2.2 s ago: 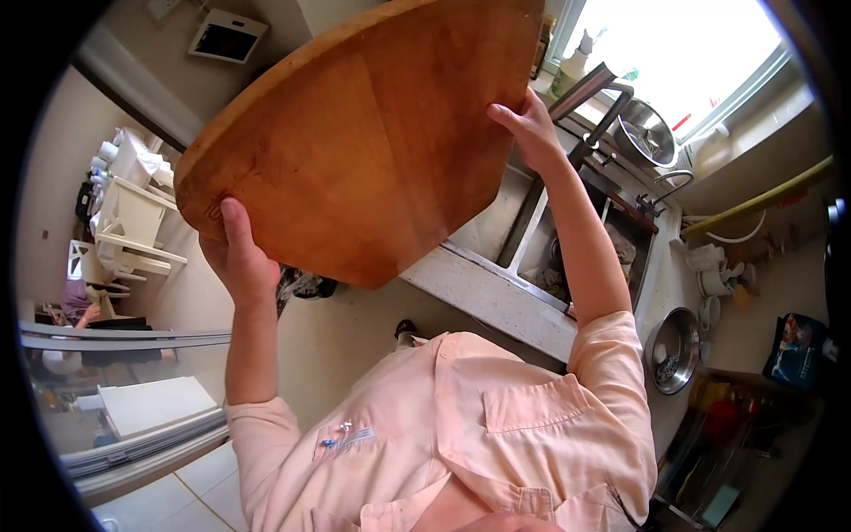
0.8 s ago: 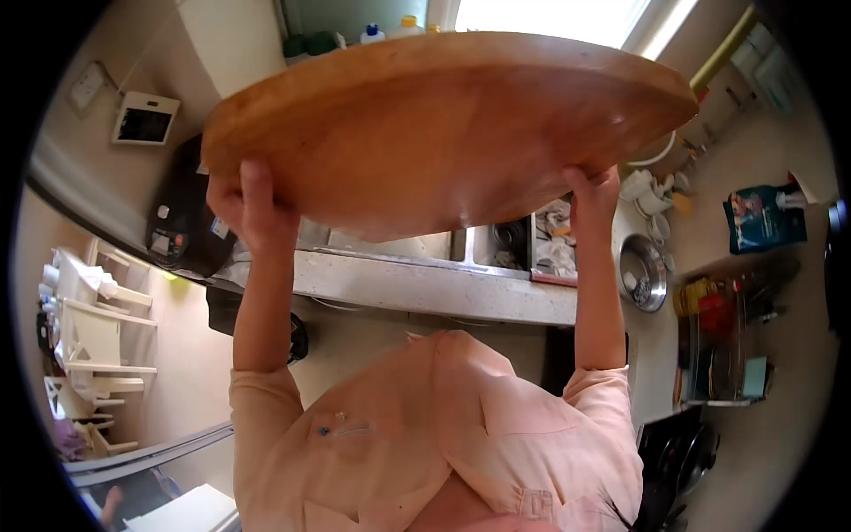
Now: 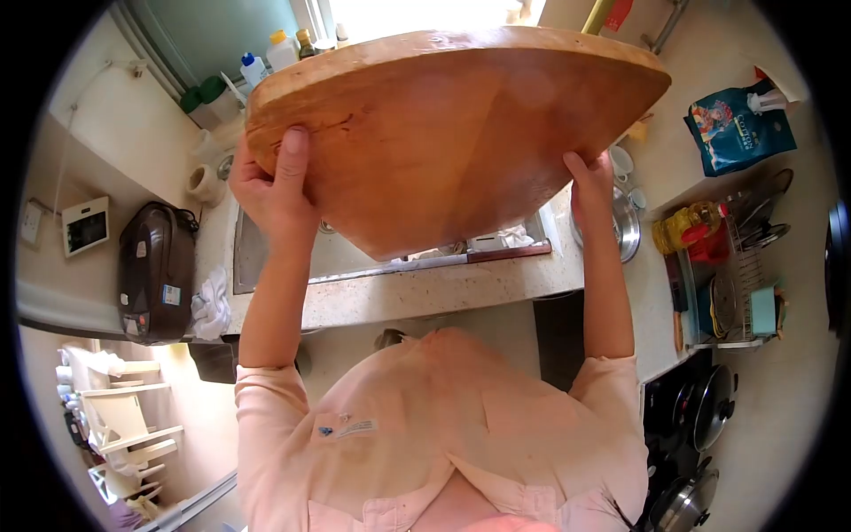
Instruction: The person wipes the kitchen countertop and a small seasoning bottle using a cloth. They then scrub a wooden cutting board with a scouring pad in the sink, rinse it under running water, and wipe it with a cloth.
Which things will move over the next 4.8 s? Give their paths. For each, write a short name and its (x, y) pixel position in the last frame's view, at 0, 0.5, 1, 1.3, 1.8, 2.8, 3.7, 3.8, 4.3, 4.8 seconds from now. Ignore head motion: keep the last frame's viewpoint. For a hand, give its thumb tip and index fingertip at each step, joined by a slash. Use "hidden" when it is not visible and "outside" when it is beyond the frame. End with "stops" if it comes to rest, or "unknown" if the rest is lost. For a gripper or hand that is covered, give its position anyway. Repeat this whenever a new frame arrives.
wooden cutting board: (445, 136) (443, 111) (427, 110) (439, 132) (417, 108) (485, 105) (485, 105) (488, 101) (448, 81) (412, 88)
white paper towel: (767, 101) (767, 101) (767, 101) (767, 101) (767, 101) (767, 101) hidden hidden (453, 103) (478, 29)
left hand: (293, 129)/(283, 110) (291, 124)/(278, 102) (318, 92)/(316, 60) (359, 134)/(359, 74) (350, 149)/(341, 91) (347, 159)/(323, 91) (329, 172)/(297, 94) (347, 167)/(309, 92) (357, 158)/(344, 90) (343, 147)/(331, 80)
right hand: (563, 152)/(574, 129) (532, 134)/(546, 108) (530, 126)/(540, 106) (531, 122)/(535, 108) (514, 248)/(519, 237) (755, 137)/(756, 140) unknown

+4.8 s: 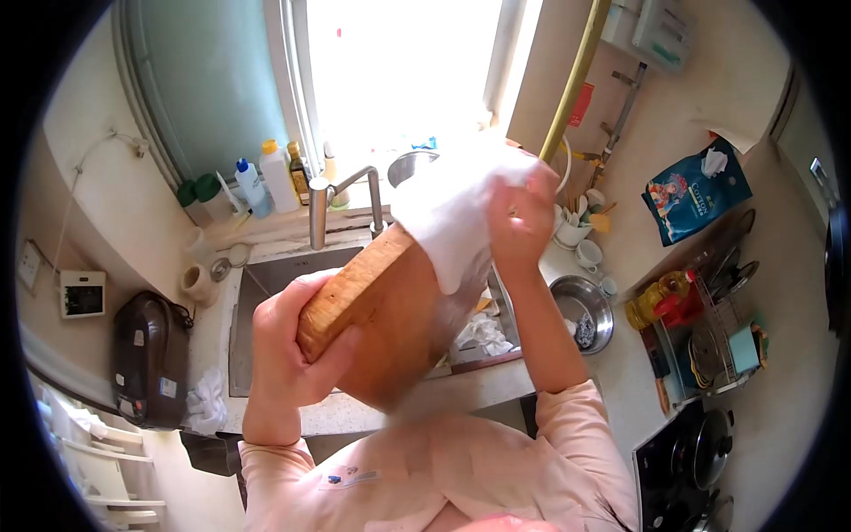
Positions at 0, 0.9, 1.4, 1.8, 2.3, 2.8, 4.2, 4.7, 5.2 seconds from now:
wooden cutting board: (406, 286) (416, 281) (419, 287) (418, 279) (429, 298) (466, 293) (468, 300) (468, 294) (469, 309)
white paper towel: (455, 206) (518, 150) (535, 156) (328, 324) (461, 347) (517, 223) (521, 201) (490, 288) (501, 264)
left hand: (356, 334)/(342, 279) (368, 342)/(356, 286) (368, 342)/(355, 287) (376, 364)/(360, 309) (385, 330)/(363, 265) (394, 298)/(399, 250) (409, 310)/(411, 258) (414, 309)/(417, 257) (422, 312)/(419, 264)
right hand: (504, 182)/(504, 190) (533, 147)/(529, 139) (551, 154)/(551, 149) (361, 347)/(351, 332) (452, 345)/(464, 328) (505, 230)/(506, 233) (508, 208)/(522, 185) (485, 289)/(487, 280) (484, 277)/(483, 266)

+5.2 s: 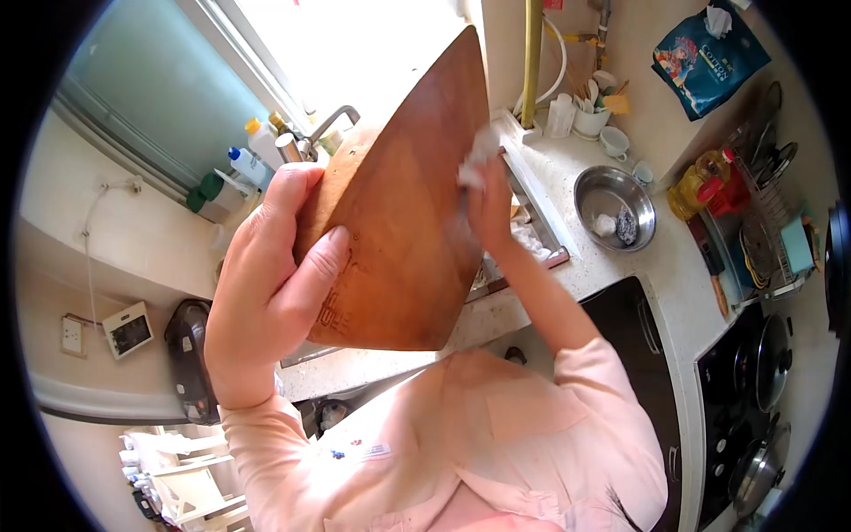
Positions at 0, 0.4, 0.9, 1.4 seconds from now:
wooden cutting board: (399, 210) (396, 225) (364, 231) (381, 269)
white paper towel: (479, 157) (436, 121) (455, 137) (473, 246)
left hand: (336, 229)/(321, 177) (337, 233)/(324, 183) (325, 244)/(315, 185) (329, 230)/(338, 191)
right hand: (476, 179)/(472, 167) (449, 133)/(455, 115) (455, 161)/(462, 148) (469, 263)/(473, 248)

